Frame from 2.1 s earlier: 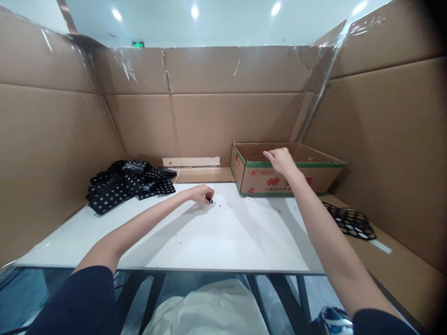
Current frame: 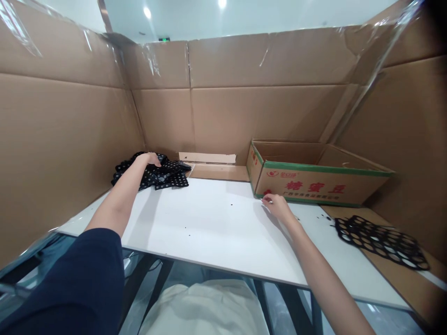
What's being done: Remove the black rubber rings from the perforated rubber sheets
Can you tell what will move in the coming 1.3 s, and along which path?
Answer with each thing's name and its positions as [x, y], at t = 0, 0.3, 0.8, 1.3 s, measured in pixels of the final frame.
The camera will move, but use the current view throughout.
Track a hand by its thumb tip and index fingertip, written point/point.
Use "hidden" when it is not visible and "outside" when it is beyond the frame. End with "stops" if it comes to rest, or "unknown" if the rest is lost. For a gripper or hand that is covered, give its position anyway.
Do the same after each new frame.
black perforated rubber sheet: hidden [154, 165] [207, 156] [213, 209]
left hand: [164, 167]/[160, 163] [162, 157]/[158, 155] [207, 138]/[207, 141] [198, 191]/[196, 189]
right hand: [264, 200]/[263, 202] [272, 203]/[269, 200] stops

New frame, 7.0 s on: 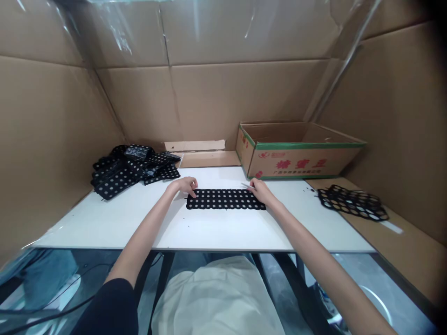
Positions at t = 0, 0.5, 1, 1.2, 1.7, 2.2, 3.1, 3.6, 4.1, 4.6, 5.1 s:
black perforated rubber sheet: [226, 199] [224, 197] [236, 199] stops
white pen-like tool: [254, 188] [263, 180] [243, 180] [229, 183] [225, 184] [225, 186] [221, 190] [222, 189] [221, 190] [229, 182] [226, 185]
left hand: [195, 198]/[196, 190] [196, 197]/[193, 193] [209, 192]/[205, 191] [206, 192]/[203, 192] [206, 192]/[203, 190] [205, 192]/[203, 190] [205, 193]/[203, 191] [205, 192]/[203, 191] [205, 192]/[204, 190] [205, 193]/[203, 191] [211, 194]/[209, 191]
right hand: [249, 187]/[250, 187] [261, 178]/[255, 177] [239, 175]/[234, 182] [218, 184]/[220, 183] [217, 187]/[214, 186] [216, 188]/[213, 187] [210, 192]/[213, 194] [211, 192]/[214, 194] [208, 193]/[214, 194] [216, 181]/[218, 185] [214, 187]/[218, 188]

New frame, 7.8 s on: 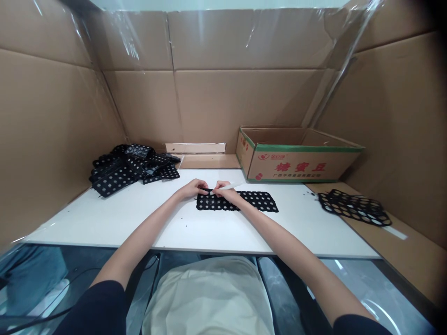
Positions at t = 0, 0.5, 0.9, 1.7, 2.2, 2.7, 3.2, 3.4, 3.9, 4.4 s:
white pen-like tool: [226, 188] [226, 187] [224, 193] [219, 201] [219, 201] [219, 201] [220, 199] [224, 198] [219, 186] [228, 188]
right hand: [214, 191]/[216, 192] [215, 189]/[218, 190] [216, 189]/[214, 187] [176, 248]/[164, 252] [119, 282]/[117, 257] unknown

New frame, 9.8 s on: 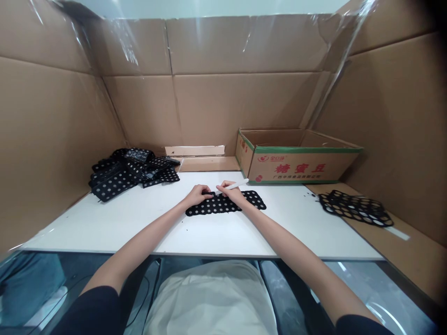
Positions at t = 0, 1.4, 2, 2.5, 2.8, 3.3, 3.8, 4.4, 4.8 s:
right hand: [217, 186]/[222, 191] [215, 191]/[221, 193] [216, 191]/[222, 193] [217, 190]/[224, 192] [218, 188]/[225, 192] [218, 187]/[225, 192] [215, 191]/[221, 194] [213, 197]/[222, 196] [212, 191]/[222, 194]

